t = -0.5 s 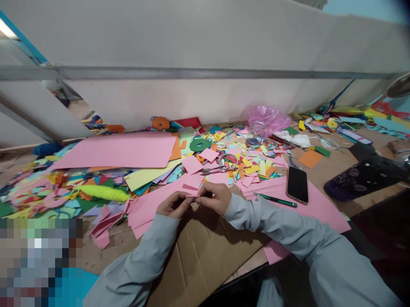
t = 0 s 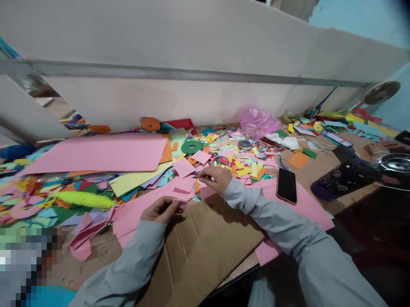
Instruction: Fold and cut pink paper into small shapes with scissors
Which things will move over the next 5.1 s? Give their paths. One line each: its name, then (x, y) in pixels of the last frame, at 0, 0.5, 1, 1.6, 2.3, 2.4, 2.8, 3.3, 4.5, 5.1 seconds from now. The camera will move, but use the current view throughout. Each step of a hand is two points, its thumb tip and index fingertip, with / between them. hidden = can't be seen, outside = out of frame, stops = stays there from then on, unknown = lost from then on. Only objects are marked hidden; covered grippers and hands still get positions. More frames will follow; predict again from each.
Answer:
small folded pink paper piece: (183, 204) (184, 205) (186, 204) (184, 203) (191, 205) (192, 207) (193, 208) (189, 206) (188, 208) (190, 209)
small metal snip scissors: (196, 175) (203, 173) (204, 174) (209, 172) (201, 201) (202, 203) (203, 206) (197, 201) (198, 206) (199, 205)
left hand: (181, 201)/(179, 203) (186, 202)/(186, 206) (186, 202)/(185, 204) (184, 204)/(185, 202) (188, 205)/(190, 204) (190, 207)/(191, 205) (193, 211)/(196, 206) (189, 207)/(192, 205) stops
right hand: (199, 179)/(198, 180) (209, 172)/(207, 174) (213, 172)/(208, 170) (208, 183)/(205, 178) (202, 206)/(201, 200) (200, 209)/(201, 204) (201, 209)/(201, 209) (202, 206)/(200, 200) (203, 209)/(203, 203) (202, 207)/(202, 204)

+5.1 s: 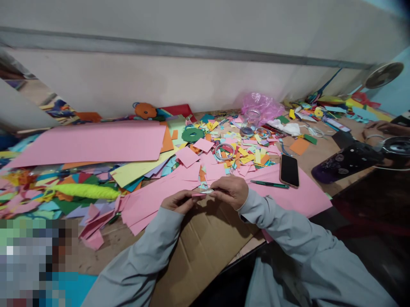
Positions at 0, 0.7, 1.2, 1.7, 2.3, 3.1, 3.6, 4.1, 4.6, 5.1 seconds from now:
small metal snip scissors: (208, 192) (229, 170) stops
left hand: (200, 196)/(201, 195) (196, 191)/(199, 194) (197, 191)/(196, 198) (199, 192)/(199, 193) (200, 193)/(198, 200) (195, 191)/(192, 204) (199, 194)/(198, 194) stops
right hand: (211, 194)/(210, 191) (202, 192)/(206, 191) (202, 187)/(206, 190) (201, 192)/(210, 197) (204, 190)/(208, 194) (201, 198)/(198, 194) (200, 193)/(203, 191) (204, 188)/(205, 188) (201, 192)/(204, 190) (202, 193)/(203, 192)

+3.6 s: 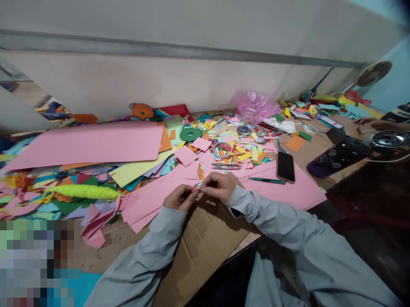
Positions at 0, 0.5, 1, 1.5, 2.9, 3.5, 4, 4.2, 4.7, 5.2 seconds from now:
small folded pink paper piece: (196, 189) (198, 189) (198, 188) (200, 194) (200, 195) (201, 197) (202, 196) (201, 195) stops
right hand: (199, 190)/(202, 188) (202, 185)/(204, 185) (200, 188)/(203, 187) (201, 190)/(202, 190) (204, 192)/(202, 192) (203, 193)/(201, 193) (201, 188)/(202, 189) (201, 192)/(204, 193) (199, 193)/(204, 190) (197, 200)/(204, 189)

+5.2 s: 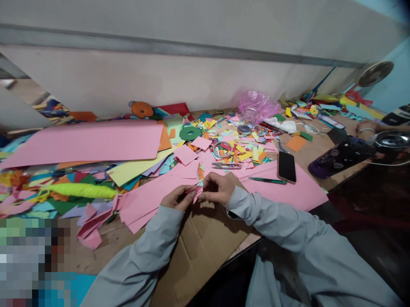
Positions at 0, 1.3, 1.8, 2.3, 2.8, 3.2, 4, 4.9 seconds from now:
long pink paper strip: (158, 189) (158, 189) (158, 189) (158, 189) (158, 189) (158, 189) (169, 180) (176, 181)
left hand: (198, 191)/(198, 187) (198, 190)/(199, 191) (200, 190)/(204, 191) (196, 186)/(199, 193) (106, 181)/(110, 170) (95, 195)/(88, 188) (165, 191)/(168, 183) (176, 193)/(182, 177)
right hand: (196, 200)/(204, 189) (198, 192)/(204, 190) (200, 192)/(205, 196) (199, 196)/(202, 197) (200, 198)/(200, 198) (213, 176)/(210, 174) (205, 195)/(199, 184) (201, 170)/(208, 170)

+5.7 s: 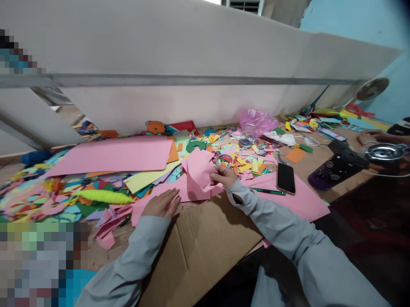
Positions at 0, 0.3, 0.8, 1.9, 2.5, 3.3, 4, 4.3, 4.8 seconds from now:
long pink paper strip: (198, 173) (192, 179) (178, 184) (172, 187) (172, 186) (183, 176) (178, 188) (168, 185) (175, 186)
left hand: (180, 200)/(182, 192) (185, 184)/(189, 184) (182, 187)/(178, 185) (185, 186)/(184, 185) (182, 186)/(183, 189) (165, 184)/(164, 185) (189, 191)/(188, 191) (184, 188)/(184, 191) (192, 191)/(192, 191)
right hand: (210, 175)/(209, 172) (205, 185)/(204, 182) (202, 188)/(202, 188) (209, 184)/(206, 177) (205, 183)/(209, 185) (210, 175)/(214, 173) (204, 186)/(207, 185) (209, 186)/(199, 179) (202, 190)/(206, 189)

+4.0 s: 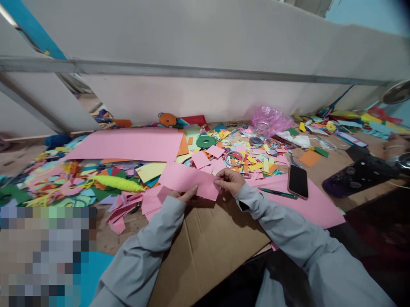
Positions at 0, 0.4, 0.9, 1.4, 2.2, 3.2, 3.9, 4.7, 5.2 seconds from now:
long pink paper strip: (189, 181) (179, 178) (185, 179) (181, 181) (188, 180) (189, 178) (190, 178) (195, 181) (194, 179)
left hand: (199, 185)/(197, 185) (194, 182)/(193, 185) (202, 185)/(201, 185) (204, 188)/(204, 185) (207, 190)/(203, 191) (207, 189)/(202, 195) (205, 189)/(202, 194) (204, 191)/(201, 193) (200, 186)/(197, 191)
right hand: (214, 182)/(216, 180) (219, 182)/(209, 174) (211, 186)/(215, 185) (212, 182)/(218, 181) (210, 185)/(217, 179) (209, 185)/(217, 191) (206, 193)/(218, 192) (208, 192)/(215, 191) (209, 186)/(214, 188)

